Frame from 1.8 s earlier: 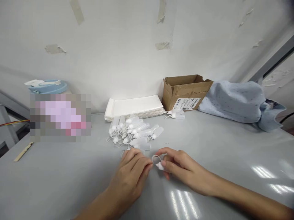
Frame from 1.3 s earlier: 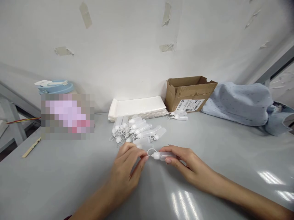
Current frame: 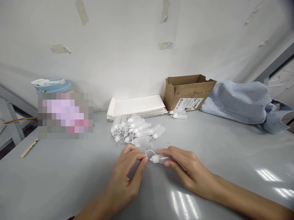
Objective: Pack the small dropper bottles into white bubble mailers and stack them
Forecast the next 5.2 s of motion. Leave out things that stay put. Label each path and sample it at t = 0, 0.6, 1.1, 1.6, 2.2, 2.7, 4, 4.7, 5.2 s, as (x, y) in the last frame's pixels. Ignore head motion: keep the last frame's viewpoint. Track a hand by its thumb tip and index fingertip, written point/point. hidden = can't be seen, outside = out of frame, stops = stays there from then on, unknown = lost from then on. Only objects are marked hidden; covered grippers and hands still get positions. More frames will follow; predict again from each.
small translucent dropper bottle: (160, 159) (160, 160) (160, 160) (159, 161) (160, 159) (160, 158) (161, 160) (160, 162) (108, 112)
left hand: (145, 158)/(148, 167) (143, 161)/(150, 168) (142, 164)/(148, 165) (142, 164)/(149, 167) (141, 159)/(146, 163) (142, 161)/(146, 161) (143, 163)/(148, 164) (142, 164)/(150, 168) (103, 126)/(104, 129)
right hand: (168, 161)/(157, 157) (168, 163)/(157, 158) (169, 164)/(157, 155) (168, 165)/(156, 157) (169, 164)/(158, 155) (170, 162)/(159, 154) (169, 165)/(157, 157) (165, 165)/(155, 160) (178, 124)/(176, 113)

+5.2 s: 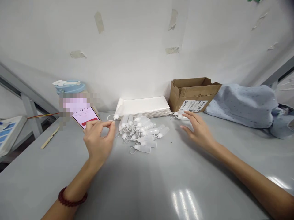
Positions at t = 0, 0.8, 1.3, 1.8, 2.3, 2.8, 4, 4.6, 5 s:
small translucent dropper bottle: (119, 112) (125, 121) hidden hidden hidden hidden hidden hidden hidden
small translucent dropper bottle: (182, 113) (182, 113) (183, 115) (185, 117) (176, 138) (173, 141) (170, 146) (170, 152) (170, 155)
left hand: (114, 123)/(114, 127) (129, 133)/(130, 134) (131, 135)/(132, 136) (132, 137)/(133, 138) (143, 148)/(148, 140) (144, 148)/(147, 149) (149, 153)/(155, 156) (150, 158)/(154, 160) (148, 160)/(153, 162)
right hand: (182, 125)/(180, 115) (185, 122)/(181, 114) (182, 120)/(177, 112) (186, 119)/(179, 115) (177, 142)/(169, 136) (176, 147)/(169, 139) (174, 153)/(167, 147) (173, 158)/(167, 154) (172, 162)/(167, 158)

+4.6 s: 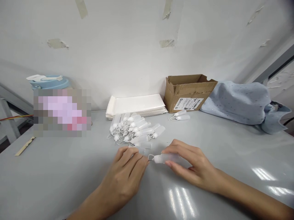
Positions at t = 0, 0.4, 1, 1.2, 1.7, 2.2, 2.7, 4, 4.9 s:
small translucent dropper bottle: (166, 158) (166, 162) (163, 157) (164, 157) (163, 158) (164, 159) (163, 164) (162, 168) (119, 119)
left hand: (144, 161)/(149, 164) (142, 164)/(148, 166) (143, 159)/(148, 161) (144, 160)/(150, 163) (142, 162)/(149, 166) (143, 164)/(151, 169) (144, 169)/(153, 174) (147, 169)/(155, 174) (111, 134)/(112, 134)
right hand: (169, 161)/(163, 157) (168, 166)/(163, 161) (169, 161)/(163, 159) (171, 159)/(165, 161) (167, 160)/(159, 154) (169, 161)/(159, 156) (170, 168)/(160, 161) (163, 173)/(156, 169) (176, 128)/(174, 116)

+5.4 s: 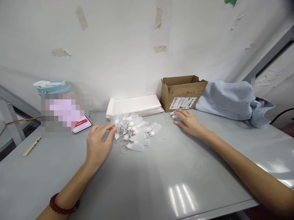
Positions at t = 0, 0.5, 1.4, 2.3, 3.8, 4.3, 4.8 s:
small translucent dropper bottle: (177, 116) (177, 116) (161, 138) (161, 146) (161, 147) (161, 148) (163, 148)
left hand: (114, 128)/(116, 126) (114, 129)/(115, 124) (141, 152)/(145, 144) (144, 155)/(149, 156) (142, 156)/(149, 158) stops
right hand: (175, 121)/(172, 113) (179, 119)/(173, 114) (166, 143)/(158, 140) (163, 151)/(156, 148) (164, 152)/(155, 148) (164, 154)/(155, 149) (165, 155)/(157, 150)

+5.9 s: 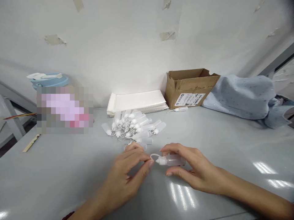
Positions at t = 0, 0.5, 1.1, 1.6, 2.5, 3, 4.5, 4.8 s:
small translucent dropper bottle: (170, 160) (163, 153) (163, 155) (165, 151) (164, 155) (165, 151) stops
left hand: (149, 159)/(154, 168) (144, 154)/(149, 163) (146, 157)/(150, 165) (144, 153)/(149, 160) (147, 158)/(151, 167) (145, 155)/(151, 158) (144, 160)/(148, 165) (145, 160)/(146, 163)
right hand: (166, 171)/(161, 154) (171, 156)/(161, 149) (170, 158)/(160, 152) (169, 155)/(163, 148) (170, 158)/(162, 151) (169, 155)/(162, 147) (171, 155)/(164, 150) (169, 155)/(164, 149)

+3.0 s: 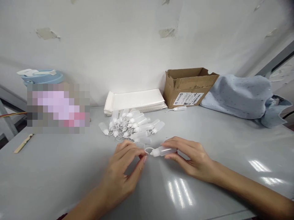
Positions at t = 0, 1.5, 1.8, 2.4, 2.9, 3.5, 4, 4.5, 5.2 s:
small translucent dropper bottle: (164, 151) (165, 154) (163, 152) (147, 139) (113, 115) (124, 112) (124, 112) (124, 112) hidden
small translucent dropper bottle: (180, 108) (180, 108) (180, 108) (180, 108) (180, 108) (180, 108) (180, 108) (183, 114) (171, 136)
left hand: (143, 156)/(149, 158) (142, 161)/(146, 165) (143, 160)/(144, 163) (135, 149)/(133, 155) (108, 125)/(107, 128) (115, 126)/(117, 123) (122, 132)/(124, 129) (120, 133)/(123, 131) (142, 148)/(146, 140)
right hand: (168, 155)/(161, 147) (169, 155)/(163, 150) (167, 155)/(162, 149) (169, 143)/(165, 136) (176, 122)/(175, 119) (179, 119)/(176, 109) (179, 118)/(176, 108) (184, 116)/(177, 115) (176, 140)/(164, 136)

